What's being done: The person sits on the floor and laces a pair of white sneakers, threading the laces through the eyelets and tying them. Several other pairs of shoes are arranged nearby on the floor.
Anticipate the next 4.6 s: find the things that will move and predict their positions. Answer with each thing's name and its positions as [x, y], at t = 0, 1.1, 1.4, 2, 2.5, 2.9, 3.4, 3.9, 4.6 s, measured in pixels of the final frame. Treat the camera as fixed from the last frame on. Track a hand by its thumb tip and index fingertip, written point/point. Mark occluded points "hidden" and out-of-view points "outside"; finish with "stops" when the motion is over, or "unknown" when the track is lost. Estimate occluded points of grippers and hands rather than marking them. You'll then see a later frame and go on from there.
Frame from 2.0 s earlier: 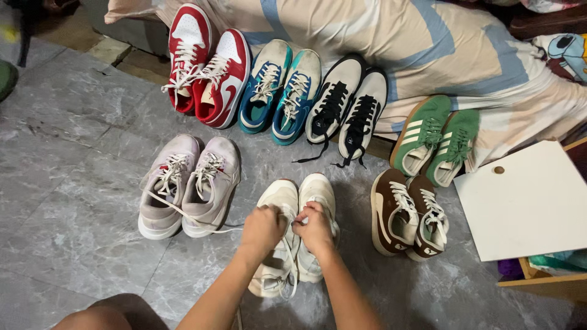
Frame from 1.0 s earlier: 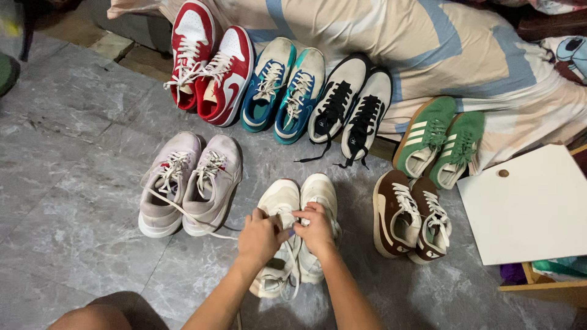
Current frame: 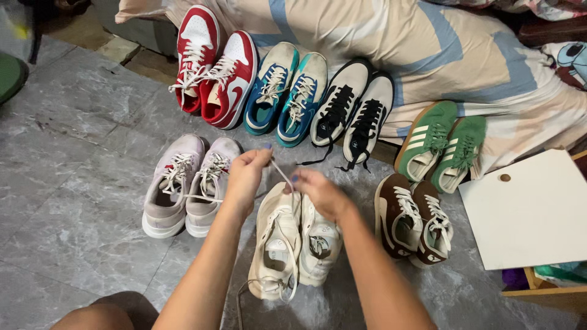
white shoelace: [283, 176] [272, 195] [261, 178] [278, 182] [275, 189] [282, 195] [280, 212] [277, 220] [270, 222]
left hand: [268, 152]/[273, 163] [265, 186]/[266, 179] [234, 160]/[241, 155] [269, 172]/[279, 161] [268, 181]/[279, 171] [269, 191]/[271, 183] [281, 233]/[265, 213] [274, 233]/[261, 220] [273, 228]/[265, 222]
right hand: [291, 182]/[286, 185] [288, 206]/[279, 203] [277, 189]/[273, 193] [284, 186]/[277, 175] [281, 189]/[276, 177] [293, 190]/[291, 185] [282, 197]/[276, 196] [277, 208]/[273, 212] [266, 219]/[266, 220]

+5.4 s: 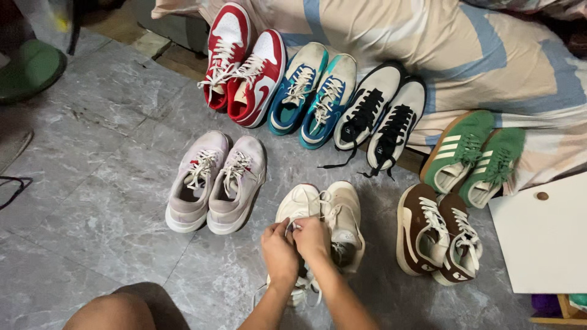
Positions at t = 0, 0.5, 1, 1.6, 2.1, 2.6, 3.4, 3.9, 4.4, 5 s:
white shoelace: [296, 225] [295, 221] [298, 215] [302, 226] [297, 220] [296, 219] [298, 216] [311, 243] [303, 229] [303, 230]
right hand: [295, 227]/[294, 219] [294, 226]/[295, 225] [293, 235]/[293, 227] [315, 267]/[315, 266] [302, 233]/[304, 232] [299, 231]/[301, 228] [305, 230]/[302, 227] [348, 272]/[346, 276] [315, 248]/[314, 241] [311, 250]/[313, 244]

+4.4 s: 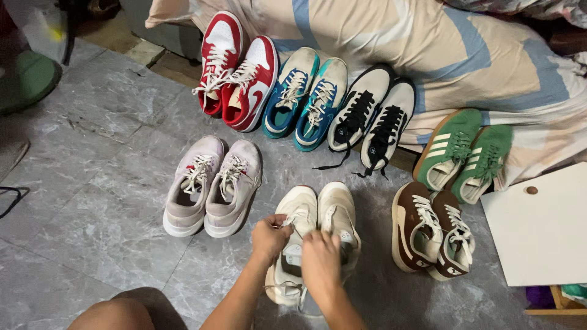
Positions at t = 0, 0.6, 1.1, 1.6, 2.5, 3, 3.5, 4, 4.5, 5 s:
white shoelace: [297, 229] [297, 230] [315, 243] [326, 231] [321, 216] [394, 173] [382, 206] [307, 215] stops
left hand: [291, 227]/[283, 219] [291, 227]/[284, 218] [287, 229]/[288, 228] [298, 254]/[306, 242] [307, 222]/[318, 200] [346, 180]/[349, 185] [316, 195]/[312, 197] [305, 230]/[305, 229] [303, 230]/[304, 221] [304, 230]/[305, 221]
right hand: [309, 247]/[308, 241] [306, 250]/[308, 244] [327, 255]/[326, 244] [340, 241]/[336, 227] [332, 222]/[328, 217] [522, 179]/[506, 157] [522, 127]/[525, 127] [323, 204]/[318, 202] [313, 221]/[314, 220] [311, 221]/[316, 223]

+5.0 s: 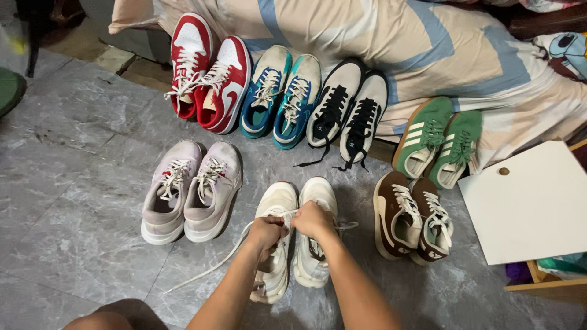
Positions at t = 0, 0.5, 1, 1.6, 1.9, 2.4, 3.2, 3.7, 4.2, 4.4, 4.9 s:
white shoelace: [285, 215] [280, 218] [289, 221] [287, 222] [286, 222] [261, 209] [283, 221] [269, 228] [262, 236] [263, 236] [267, 235]
left hand: [288, 231]/[288, 222] [283, 223]/[284, 226] [286, 225]/[279, 223] [278, 227]/[279, 220] [280, 228]/[277, 221] [228, 190]/[219, 182] [278, 230]/[279, 221] [266, 236]/[259, 229] [258, 269]/[254, 265] [264, 278]/[260, 275] [259, 251]/[256, 244]
right hand: [295, 223]/[300, 224] [287, 218]/[295, 215] [293, 236]/[292, 221] [283, 243]/[287, 229] [283, 245]/[285, 231] [285, 240]/[286, 235] [287, 230]/[290, 228] [290, 231]/[292, 228] [288, 230]/[291, 228] stops

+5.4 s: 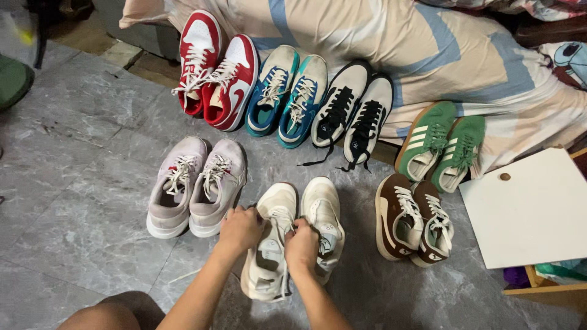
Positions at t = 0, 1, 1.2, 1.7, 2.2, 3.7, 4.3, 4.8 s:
white shoelace: [275, 225] [272, 229] [274, 234] [275, 231] [273, 230] [272, 222] [264, 225] [262, 226]
left hand: [264, 222]/[256, 213] [260, 230]/[258, 226] [261, 238]/[264, 224] [260, 243]/[268, 227] [264, 244]/[272, 231] [260, 238]/[253, 227] stops
right hand: [291, 231]/[295, 223] [278, 238]/[281, 238] [279, 244]/[281, 242] [287, 235]/[283, 224] [289, 239]/[284, 224] [266, 211]/[271, 205] [271, 218]/[259, 216] [263, 219]/[259, 220]

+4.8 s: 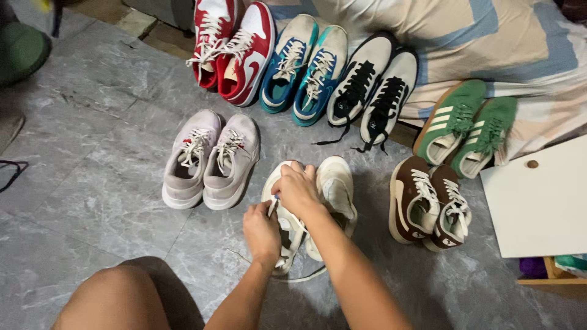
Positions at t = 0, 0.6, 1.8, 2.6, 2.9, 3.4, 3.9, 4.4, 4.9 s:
left hand: [272, 210]/[269, 202] [273, 211]/[270, 204] [270, 212]/[269, 208] [272, 210]/[270, 206] [271, 210]/[270, 206] [272, 209]/[270, 205] [270, 211]/[268, 208] [278, 214]/[273, 198] [277, 214]/[272, 185]
right hand: [279, 195]/[274, 195] [274, 195]/[272, 199] [274, 199]/[272, 200] [275, 195]/[274, 199] [274, 197]/[274, 198] [273, 199]/[273, 201] [280, 201]/[273, 196] [284, 212]/[280, 205] [287, 218]/[289, 218]

